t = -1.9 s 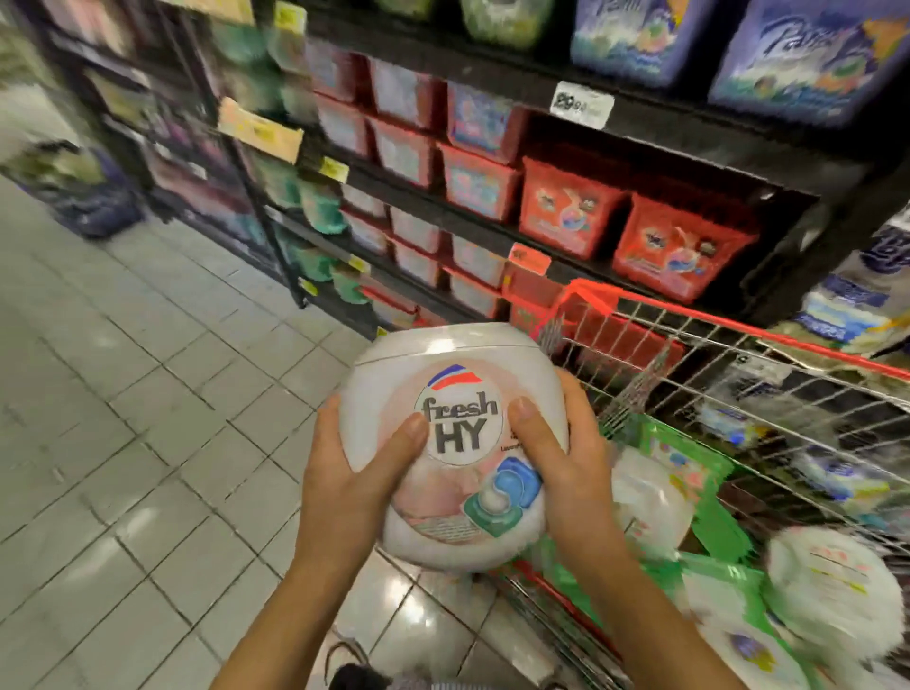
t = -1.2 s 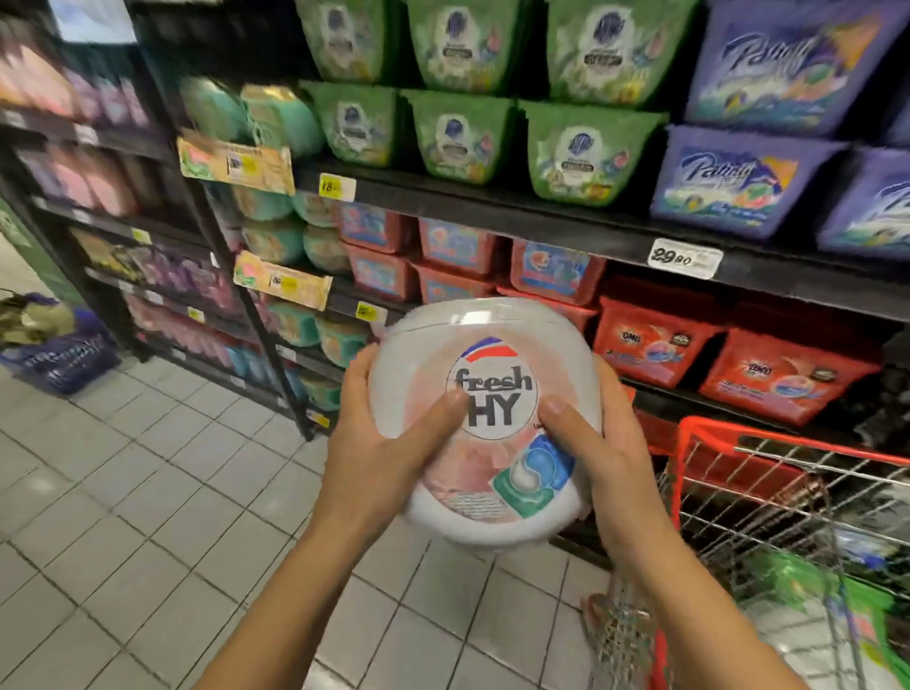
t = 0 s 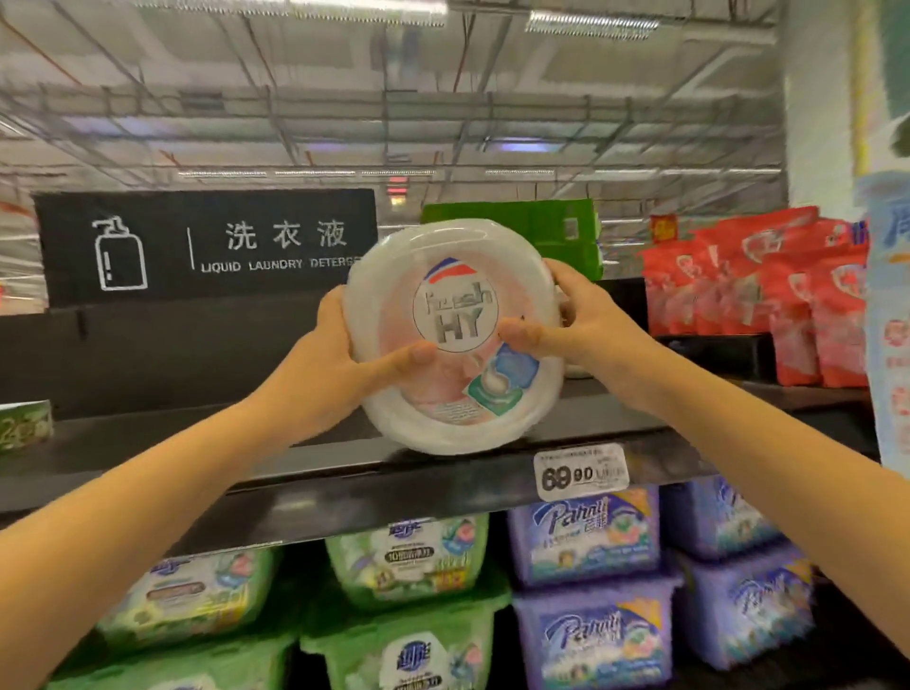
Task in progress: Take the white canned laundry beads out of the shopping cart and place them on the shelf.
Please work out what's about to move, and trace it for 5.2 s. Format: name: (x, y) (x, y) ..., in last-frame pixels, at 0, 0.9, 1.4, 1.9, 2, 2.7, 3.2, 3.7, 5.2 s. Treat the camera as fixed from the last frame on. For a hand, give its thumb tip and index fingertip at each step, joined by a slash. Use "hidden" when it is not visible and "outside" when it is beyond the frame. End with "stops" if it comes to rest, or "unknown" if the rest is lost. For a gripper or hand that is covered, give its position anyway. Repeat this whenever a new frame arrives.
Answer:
left hand: (435, 346)/(370, 275) (464, 347)/(427, 321) (464, 347)/(430, 334) (446, 342)/(449, 340) (457, 333)/(462, 331) outside unknown
right hand: (496, 332)/(507, 275) (492, 346)/(507, 312) (487, 346)/(507, 311) (527, 323)/(527, 322) (542, 327)/(541, 327) outside unknown

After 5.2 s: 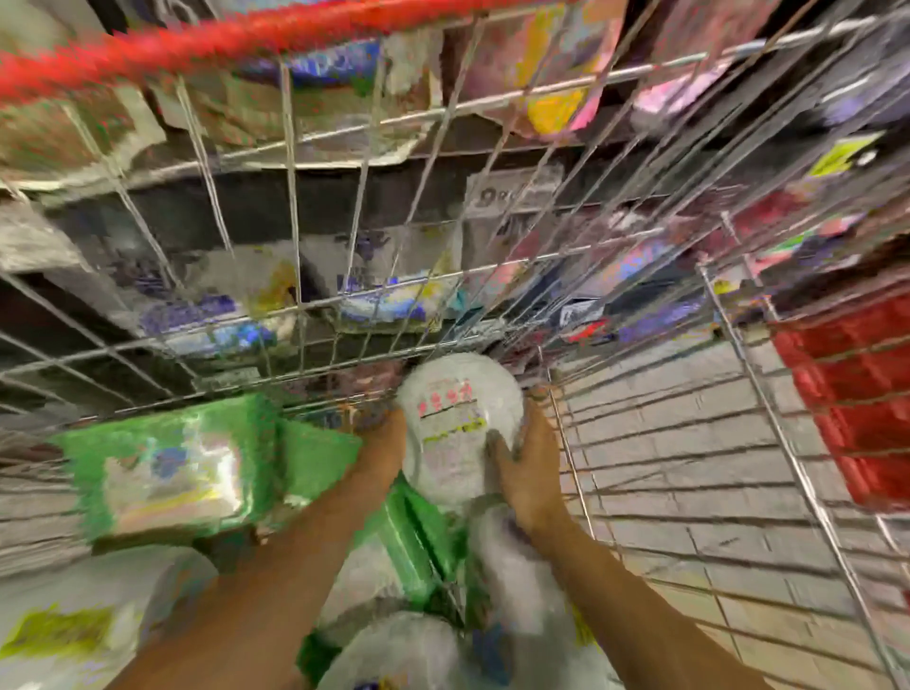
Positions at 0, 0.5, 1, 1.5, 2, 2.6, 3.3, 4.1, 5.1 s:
white Fresh HY laundry bead tub: (459, 424) (454, 427) (415, 485) hidden hidden hidden hidden hidden hidden
left hand: (396, 414)/(404, 424) (403, 391)/(397, 408) (341, 446)/(313, 416) unknown
right hand: (488, 434)/(517, 409) (499, 424)/(515, 410) (518, 457)/(501, 458) unknown

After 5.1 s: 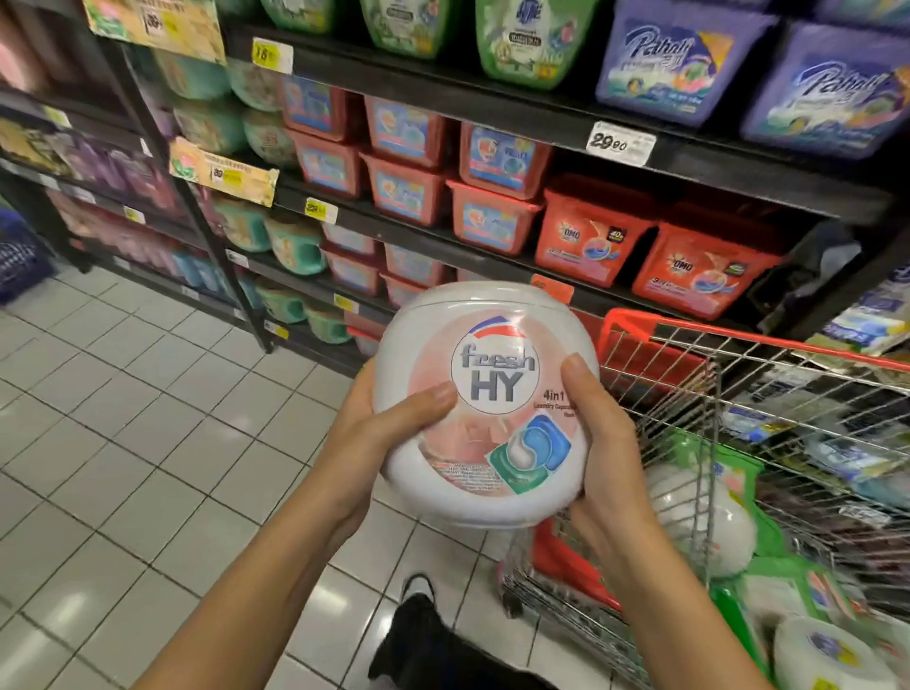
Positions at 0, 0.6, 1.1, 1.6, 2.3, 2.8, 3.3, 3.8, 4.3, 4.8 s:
white Fresh HY laundry bead tub: (485, 404) (467, 75) outside outside outside outside outside outside hidden hidden
left hand: (444, 399)/(431, 348) (425, 31)/(438, 20) outside outside outside outside outside outside (563, 303)/(573, 301) (569, 549)/(584, 563)
right hand: (554, 365)/(526, 361) (544, 20)/(537, 61) outside outside outside outside outside outside (607, 416)/(608, 394) outside

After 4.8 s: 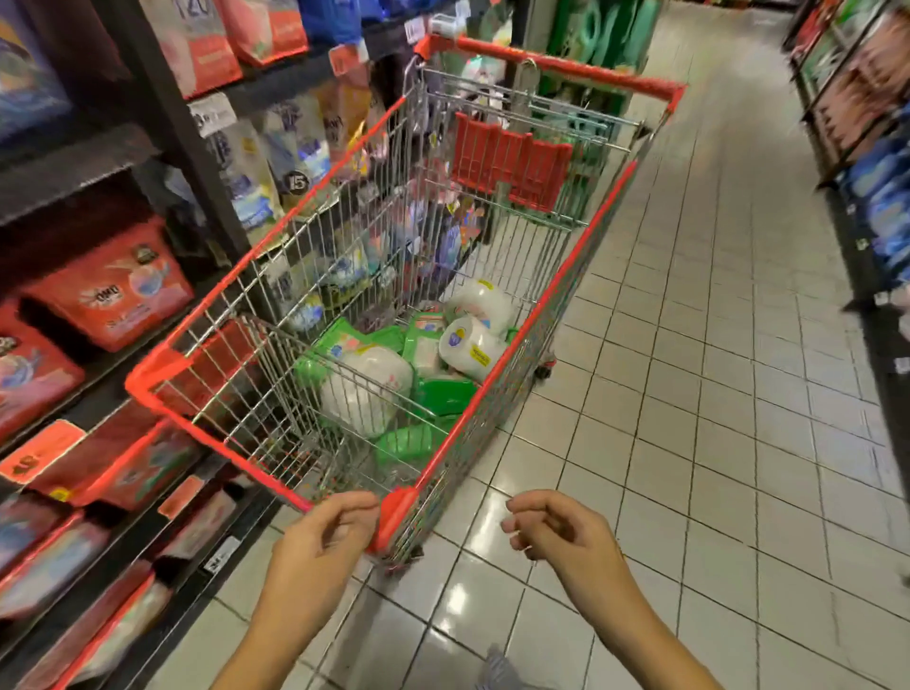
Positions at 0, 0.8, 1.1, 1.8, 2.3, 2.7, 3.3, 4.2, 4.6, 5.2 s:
white Fresh HY laundry bead tub: (479, 304) (479, 304) (479, 304) (474, 307) (474, 300) (462, 249) (477, 198) (463, 283) (448, 452) (170, 678)
left hand: (376, 518)/(389, 508) (452, 256)/(456, 246) (444, 252)/(450, 247) (433, 306)/(438, 320) (445, 292)/(450, 299) (426, 246)/(422, 255) (455, 192)/(433, 196) (463, 286)/(426, 313) (465, 504)/(402, 532) outside
right hand: (528, 514)/(510, 510) (535, 220)/(529, 208) (500, 198)/(496, 191) (475, 300)/(481, 287) (474, 305)/(482, 279) (463, 234)/(463, 219) (488, 167)/(474, 172) (455, 227)/(421, 262) (432, 377)/(381, 413) (140, 570)/(99, 580)

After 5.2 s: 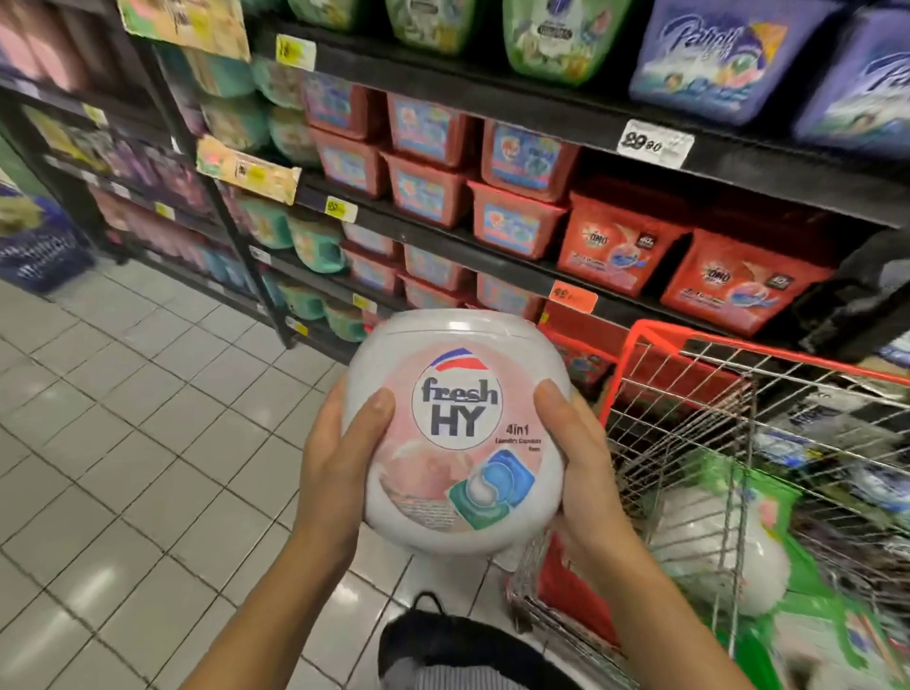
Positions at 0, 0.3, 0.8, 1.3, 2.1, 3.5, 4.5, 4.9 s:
white Fresh HY laundry bead tub: (456, 431) (444, 283) (493, 50) outside outside outside outside hidden
left hand: (387, 398)/(395, 373) (392, 248)/(397, 241) (459, 2)/outside outside outside outside (576, 118)/(598, 110) (549, 416)/(576, 421)
right hand: (527, 390)/(513, 366) (509, 247)/(507, 245) (585, 1)/(592, 22) outside outside outside (734, 201)/(726, 172) (686, 599)/(695, 570)

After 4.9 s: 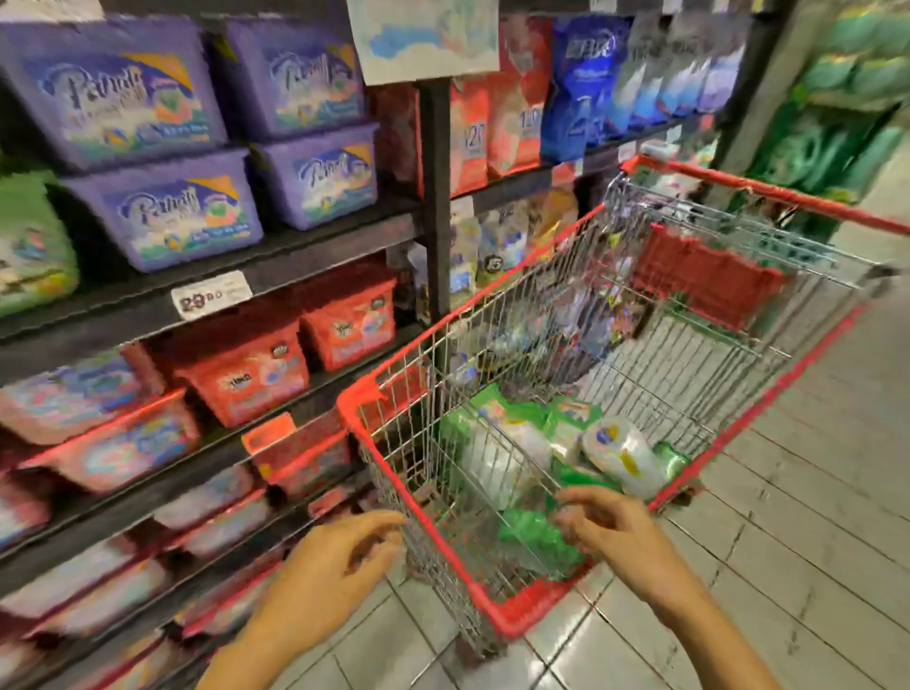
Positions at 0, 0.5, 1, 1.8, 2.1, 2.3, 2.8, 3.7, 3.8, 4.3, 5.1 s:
white Fresh HY laundry bead tub: (623, 455) (623, 455) (623, 455) (625, 443) (620, 445) (621, 442) (603, 363) (629, 306) (634, 300) stops
left hand: (396, 550)/(416, 529) (558, 516)/(571, 496) (584, 387)/(591, 379) (646, 449)/(603, 438) (653, 436)/(599, 445) (649, 437)/(601, 433) (611, 369)/(567, 375) (633, 292)/(579, 303) (646, 293)/(577, 308) (655, 288)/(576, 310) (677, 293)/(612, 298)
right hand: (563, 525)/(550, 508) (684, 465)/(669, 451) (644, 362)/(636, 360) (614, 412)/(614, 419) (600, 422)/(598, 431) (598, 419)/(597, 428) (589, 327)/(588, 340) (631, 277)/(616, 280) (640, 273)/(621, 271) (651, 264)/(623, 266) (651, 286)/(622, 285)

